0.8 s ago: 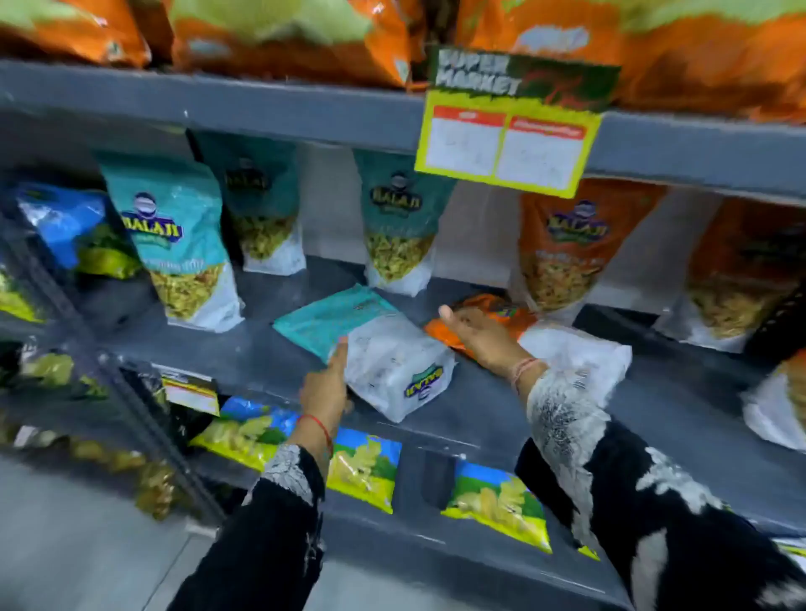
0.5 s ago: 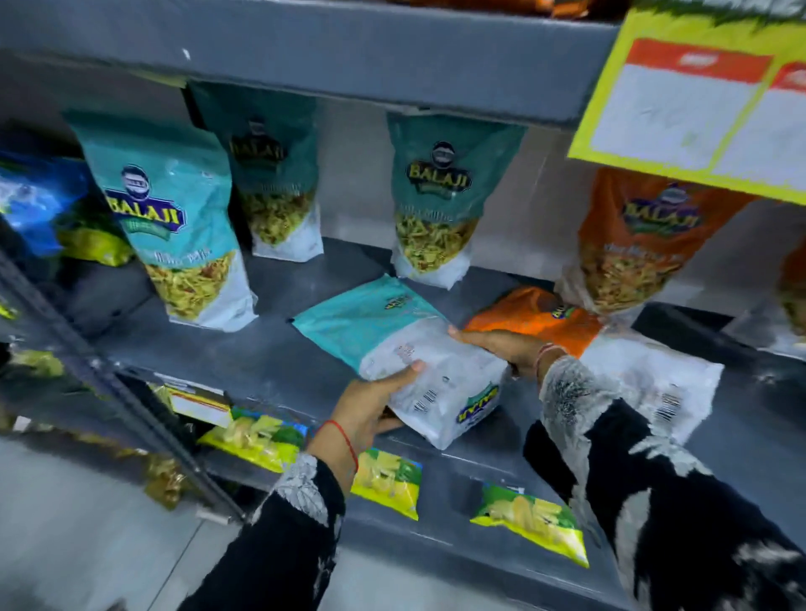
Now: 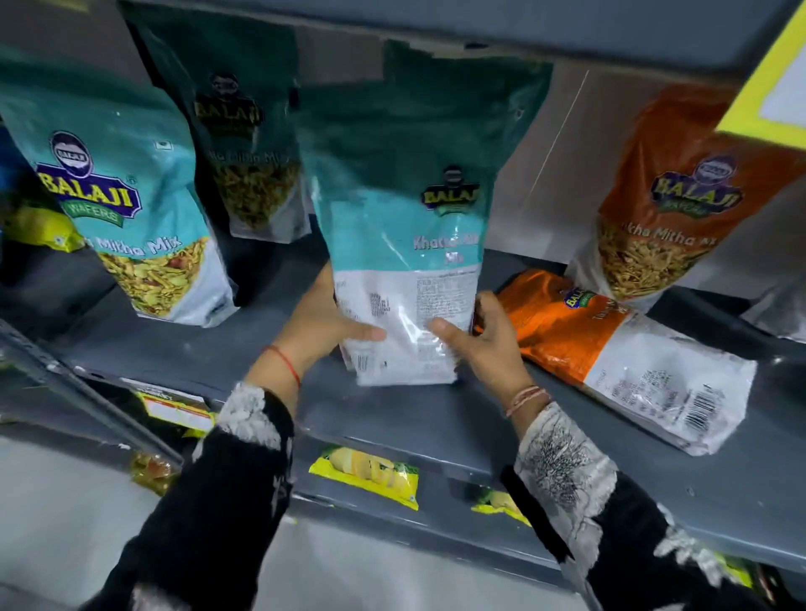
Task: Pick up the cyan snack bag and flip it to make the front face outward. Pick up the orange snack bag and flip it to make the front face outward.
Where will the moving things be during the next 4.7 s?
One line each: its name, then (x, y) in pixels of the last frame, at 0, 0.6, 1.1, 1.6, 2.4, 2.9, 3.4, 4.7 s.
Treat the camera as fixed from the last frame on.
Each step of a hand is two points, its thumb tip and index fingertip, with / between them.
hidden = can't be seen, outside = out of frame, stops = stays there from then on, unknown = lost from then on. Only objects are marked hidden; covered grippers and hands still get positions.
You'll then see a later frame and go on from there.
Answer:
orange Balaji snack bag: (620, 357) (620, 357) (620, 357) (620, 357) (656, 408) (696, 271) (692, 295) (724, 362)
left hand: (383, 336)/(371, 263) (383, 331)/(367, 296) (385, 359)/(345, 292) (376, 359)/(331, 327) (726, 475)/(665, 424) (623, 367)/(606, 307) (678, 439)/(652, 397) (612, 494)/(583, 437)
right hand: (428, 322)/(448, 299) (394, 358)/(443, 342) (411, 359)/(436, 318) (461, 358)/(489, 312) (709, 407)/(689, 413) (689, 364)/(725, 348) (633, 406)/(666, 376) (687, 504)/(712, 446)

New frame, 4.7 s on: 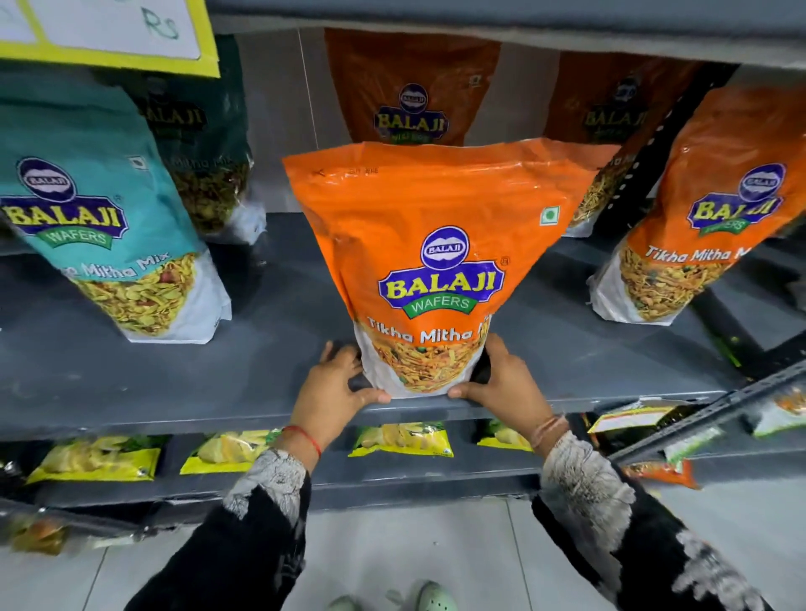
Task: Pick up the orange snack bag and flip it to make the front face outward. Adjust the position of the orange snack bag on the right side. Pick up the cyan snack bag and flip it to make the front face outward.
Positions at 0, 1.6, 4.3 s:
orange Balaji snack bag: (708, 214) outside hidden
left hand: (389, 400)/(367, 360) (640, 350)/(645, 337) outside
right hand: (445, 389)/(462, 337) (767, 354)/(704, 328) outside

